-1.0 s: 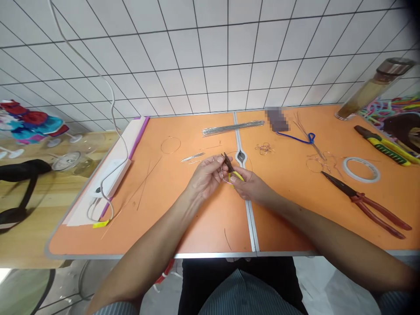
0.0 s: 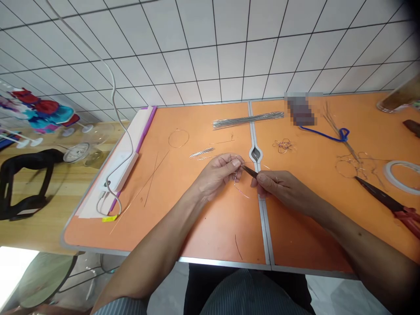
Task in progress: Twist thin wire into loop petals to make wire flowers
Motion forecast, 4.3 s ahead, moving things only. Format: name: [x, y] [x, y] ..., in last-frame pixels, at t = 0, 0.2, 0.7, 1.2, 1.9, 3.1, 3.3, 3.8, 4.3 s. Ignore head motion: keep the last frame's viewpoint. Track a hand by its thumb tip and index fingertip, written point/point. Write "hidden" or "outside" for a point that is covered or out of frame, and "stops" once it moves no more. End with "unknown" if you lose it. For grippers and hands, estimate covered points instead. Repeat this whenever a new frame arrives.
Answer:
small yellow-handled pliers: [255, 175] [254, 175] [254, 175] [254, 174] [254, 179] [255, 184] [250, 179] stops
left hand: [245, 159]/[243, 167] [246, 160]/[244, 168] [246, 160]/[242, 169] [247, 161]/[243, 169] [248, 163]/[242, 172] [246, 164]/[237, 172] stops
right hand: [257, 176]/[255, 192] [258, 176]/[255, 192] [257, 175]/[255, 191] [257, 176]/[255, 190] [256, 177]/[258, 199] [252, 173]/[260, 199] [250, 178]/[265, 196] [253, 177]/[268, 192] [254, 178]/[255, 193]

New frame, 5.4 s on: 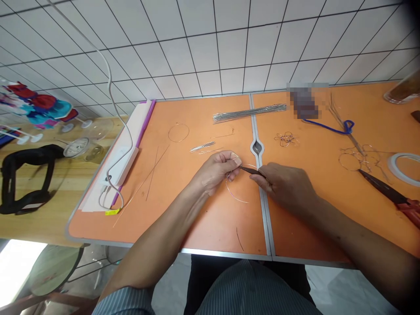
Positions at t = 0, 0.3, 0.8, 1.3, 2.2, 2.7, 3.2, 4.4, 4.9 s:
small yellow-handled pliers: [255, 172] [254, 171] [260, 164] [260, 164] [259, 164] [260, 164] [261, 165] [266, 161] [251, 179]
thin wire with loop petals: [236, 169] [237, 169] [238, 164] [239, 165] [239, 167] [240, 166] [241, 167] [231, 160] [235, 164]
left hand: [248, 160]/[236, 168] [244, 156]/[237, 165] [242, 153]/[239, 161] [247, 152]/[240, 160] [249, 155]/[242, 161] [250, 155]/[243, 162] [249, 156]/[243, 164] [229, 136]/[236, 153] [226, 132]/[243, 154]
right hand: [250, 173]/[269, 185] [252, 176]/[266, 187] [261, 168]/[253, 165] [263, 165]/[256, 159] [262, 164]/[254, 159] [261, 164]/[254, 160] [262, 164]/[254, 158] [260, 164]/[254, 156] [259, 165]/[251, 164]

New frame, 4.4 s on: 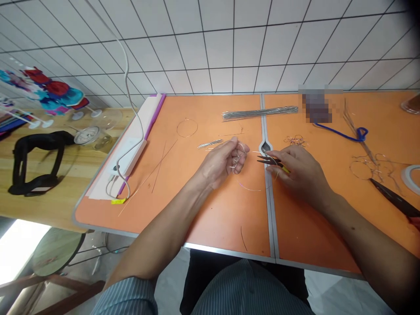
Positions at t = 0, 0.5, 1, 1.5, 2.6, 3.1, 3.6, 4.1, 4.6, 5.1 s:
small yellow-handled pliers: [275, 163] [256, 179] stops
thin wire with loop petals: [241, 158] [244, 163] [249, 163] [252, 161] [265, 173] stops
left hand: [242, 134]/[247, 152] [240, 130]/[253, 153] [254, 146]/[250, 151] [254, 152]/[254, 151] [273, 169]/[262, 172] [266, 167]/[262, 172] [264, 166]/[262, 171] [267, 168]/[259, 174] [270, 167]/[261, 172] [269, 168]/[262, 171]
right hand: [268, 166]/[263, 157] [268, 166]/[259, 165] [271, 162]/[271, 168] [270, 163]/[271, 169] [272, 164]/[276, 169] [273, 165]/[277, 169] [272, 164]/[277, 170] [270, 165]/[275, 169] [270, 166]/[269, 161] [270, 166]/[267, 162]

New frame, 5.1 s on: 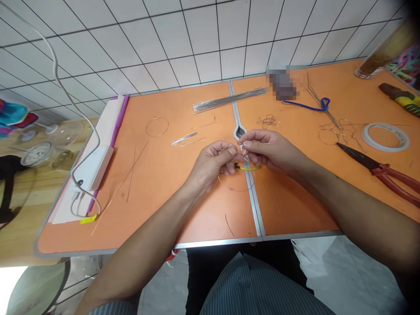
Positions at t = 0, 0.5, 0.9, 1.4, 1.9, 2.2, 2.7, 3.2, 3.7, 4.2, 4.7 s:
thin wire with loop petals: [240, 157] [241, 158] [226, 146] [211, 142] [209, 139] [209, 139] [209, 139] [216, 141] [235, 156] stops
left hand: [241, 148]/[236, 154] [243, 152]/[240, 154] [232, 144]/[227, 144] [210, 131]/[205, 131] [209, 130]/[205, 131] [210, 129]/[204, 131] [210, 128]/[205, 130] [216, 132]/[211, 133] [236, 150]/[234, 148] stops
right hand: [241, 146]/[240, 144] [240, 145]/[240, 144] [244, 138]/[245, 138] [232, 161]/[235, 156] [228, 162]/[234, 163] [230, 159]/[236, 161] [236, 155]/[241, 158] [245, 148]/[248, 150] [245, 153]/[248, 156] [238, 155]/[244, 156] [238, 153]/[244, 157]

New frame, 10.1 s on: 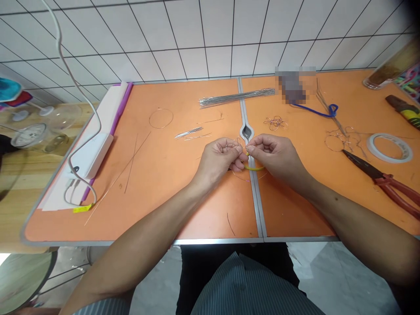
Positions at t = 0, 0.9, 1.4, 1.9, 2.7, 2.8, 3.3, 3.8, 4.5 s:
thin wire with loop petals: [243, 153] [244, 154] [234, 151] [242, 149] [244, 154] [244, 155] [243, 156] [239, 151] [240, 151]
left hand: [245, 147]/[242, 151] [245, 147]/[243, 148] [235, 132]/[236, 138] [235, 137]/[238, 136] [244, 147]/[246, 150] [244, 146]/[245, 150] [242, 148]/[240, 153] [238, 145]/[235, 148] [243, 148]/[238, 152]
right hand: [246, 149]/[249, 152] [245, 149]/[249, 152] [244, 144]/[251, 147] [245, 145]/[250, 147] [251, 146]/[251, 140] [252, 146]/[251, 140] [251, 144]/[250, 141] [245, 149]/[248, 151] [246, 150]/[248, 154]

